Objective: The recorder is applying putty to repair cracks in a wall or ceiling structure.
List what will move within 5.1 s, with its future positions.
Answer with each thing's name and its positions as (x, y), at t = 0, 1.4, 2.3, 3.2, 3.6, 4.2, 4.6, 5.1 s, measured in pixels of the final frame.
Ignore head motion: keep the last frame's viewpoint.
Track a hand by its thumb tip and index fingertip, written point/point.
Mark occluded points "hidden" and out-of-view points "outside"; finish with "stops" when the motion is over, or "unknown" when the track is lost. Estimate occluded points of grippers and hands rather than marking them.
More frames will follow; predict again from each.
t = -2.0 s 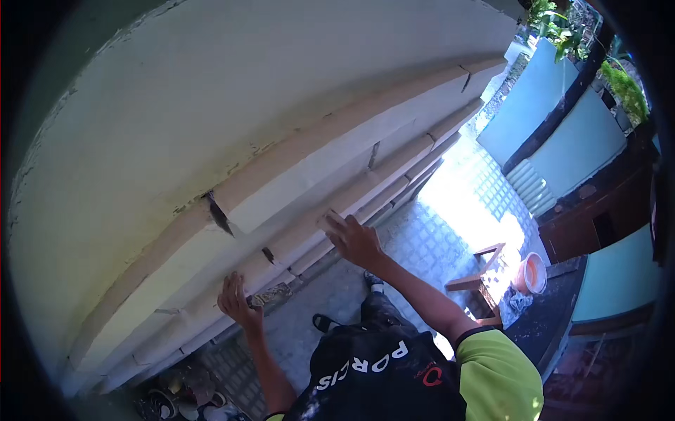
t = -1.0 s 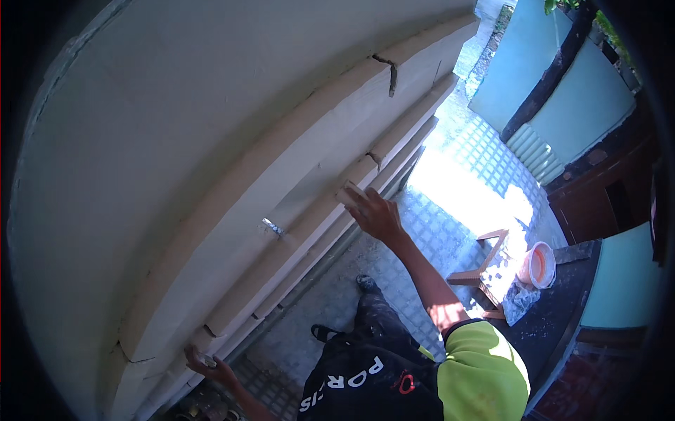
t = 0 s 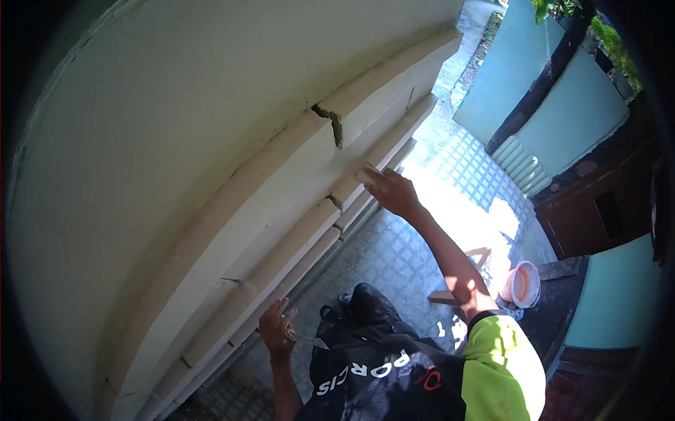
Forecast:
pale sanding block: (367, 174) (430, 103) (415, 122) (371, 168) (372, 172) (361, 176) (406, 133) (409, 122)
stained metal putty knife: (305, 339) (303, 279) (312, 274) (328, 266) (329, 263) (322, 265) (312, 273) (309, 269)
left hand: (282, 318)/(289, 310) (296, 278)/(292, 273) (302, 272)/(299, 270) (304, 277)/(309, 265) (307, 277)/(311, 264) (305, 279)/(308, 266) (297, 282)/(300, 275) (299, 283)/(299, 272)
right hand: (367, 187)/(366, 169) (430, 119)/(428, 105) (412, 132)/(412, 120) (370, 183)/(368, 163) (367, 191)/(365, 170) (370, 189)/(366, 166) (404, 144)/(402, 133) (409, 131)/(410, 121)

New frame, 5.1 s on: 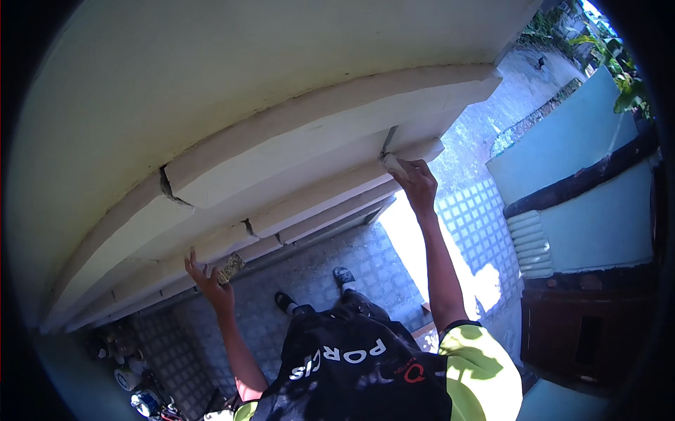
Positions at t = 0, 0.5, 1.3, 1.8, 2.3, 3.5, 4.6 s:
pale sanding block: (393, 164) (439, 144) (433, 146) (361, 180) (273, 248) (207, 276) (182, 292)
stained metal putty knife: (229, 268) (231, 266) (234, 264) (256, 274) (261, 340) (208, 389) (155, 362)
left hand: (217, 276)/(218, 268) (220, 278)/(221, 267) (223, 278)/(223, 268) (249, 295)/(246, 287) (270, 350)/(263, 344) (218, 395)/(210, 387) (161, 374)/(155, 363)
right hand: (388, 174)/(396, 163) (434, 152)/(436, 144) (423, 156)/(429, 149) (360, 192)/(364, 177) (282, 256)/(272, 241) (205, 284)/(206, 270) (184, 299)/(179, 284)

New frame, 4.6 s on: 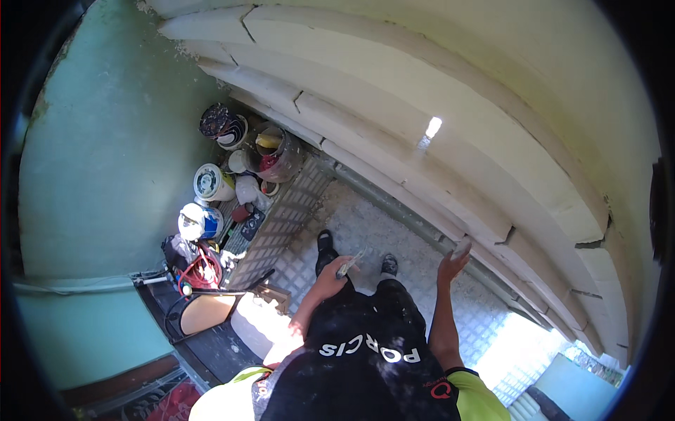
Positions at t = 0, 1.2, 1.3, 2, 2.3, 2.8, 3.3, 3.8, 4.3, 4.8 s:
pale sanding block: (461, 247) (452, 270) (456, 284) (450, 237) (489, 271) (501, 277) (524, 297) (497, 275) (435, 230) (324, 169)
stained metal putty knife: (350, 263) (294, 214) (295, 215) (322, 230) (328, 241) (343, 242) (343, 253) (363, 253) (324, 235) (261, 211)
left hand: (340, 280)/(352, 266) (284, 229)/(300, 223) (287, 230)/(302, 225) (313, 246)/(327, 242) (325, 259)/(337, 253) (336, 261)/(350, 254) (335, 269)/(350, 262) (352, 271)/(367, 255) (317, 252)/(328, 232) (259, 230)/(267, 211)
right hand: (449, 250)/(470, 241) (444, 269)/(455, 269) (447, 280)/(457, 281) (442, 246)/(452, 236) (476, 270)/(488, 266) (497, 288)/(507, 274) (514, 302)/(527, 299) (487, 274)/(499, 268) (425, 230)/(440, 221) (328, 175)/(336, 159)

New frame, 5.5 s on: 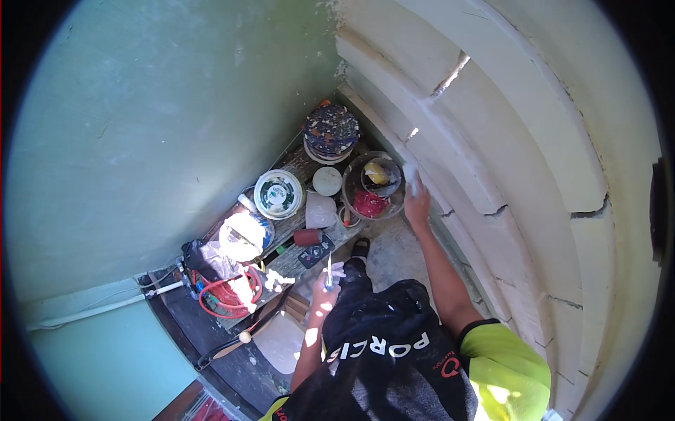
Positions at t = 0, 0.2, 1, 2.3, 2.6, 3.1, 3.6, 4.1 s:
pale sanding block: (411, 176) (402, 157) (418, 182) (451, 226) (476, 292) (518, 265) (527, 373) (530, 379)
stained metal putty knife: (329, 272) (331, 269) (332, 251) (317, 247) (331, 224) (385, 220) (416, 251) (473, 303)
left hand: (337, 288)/(342, 276) (336, 284)/(341, 272) (337, 269)/(344, 258) (325, 264)/(330, 253) (331, 238)/(335, 228) (385, 242)/(396, 233) (407, 272)/(418, 265) (460, 312)/(470, 315)
right hand: (409, 186)/(419, 170) (402, 168)/(407, 152) (417, 195)/(425, 179) (446, 235)/(452, 224) (470, 295)/(480, 289) (503, 276)/(520, 268) (523, 371)/(526, 371) (527, 382)/(529, 383)

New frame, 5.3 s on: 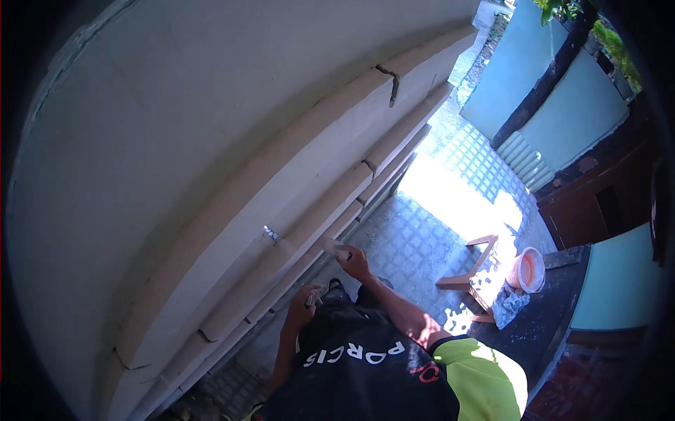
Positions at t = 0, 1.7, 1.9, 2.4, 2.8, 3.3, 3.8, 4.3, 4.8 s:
pale sanding block: (336, 249) (383, 195) (406, 152) (388, 188) (370, 196) (385, 177) (384, 182) (417, 144) (422, 136)
stained metal putty knife: (314, 297) (363, 317) (371, 315) (371, 314) (378, 303) (376, 306) (384, 284) (391, 264) (392, 267)
left hand: (310, 303)/(317, 289) (387, 312)/(380, 309) (394, 312)/(386, 309) (396, 309)/(386, 305) (401, 300)/(395, 296) (396, 301)/(393, 298) (393, 294)/(393, 285) (389, 275)/(387, 265) (391, 277)/(390, 265)
right hand: (336, 255)/(337, 245) (395, 192)/(387, 180) (415, 158)/(408, 150) (401, 186)/(393, 177) (382, 202)/(375, 190) (390, 187)/(386, 174) (394, 194)/(386, 184) (419, 157)/(416, 146) (419, 148)/(422, 141)

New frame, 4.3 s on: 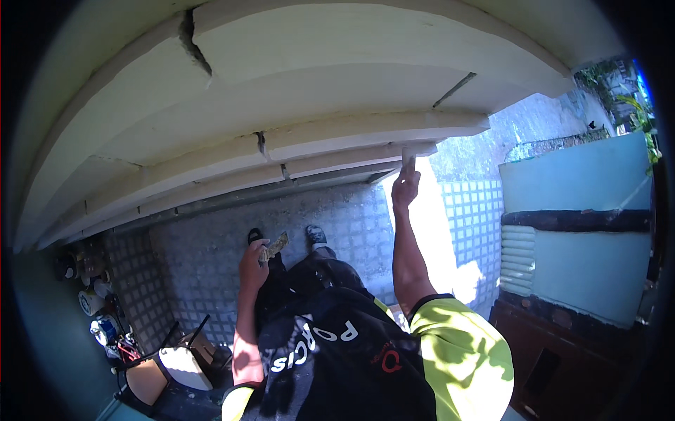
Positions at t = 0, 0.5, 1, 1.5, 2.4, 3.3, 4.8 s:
pale sanding block: (408, 155) (424, 151) (421, 148) (429, 148) (428, 149) (299, 171) (296, 169)
stained metal putty knife: (272, 249) (274, 252) (275, 255) (274, 257) (277, 252) (282, 250) (290, 248)
left hand: (263, 258)/(267, 248) (266, 260)/(274, 250) (267, 265)/(275, 256) (265, 269)/(272, 256) (268, 264)/(273, 253) (270, 265)/(273, 251) (276, 267)/(276, 257)
right hand: (398, 170)/(405, 156) (410, 161)/(421, 156) (417, 159)/(424, 154) (427, 158)/(433, 154) (419, 157)/(427, 151) (299, 190)/(297, 177) (296, 179)/(297, 164)

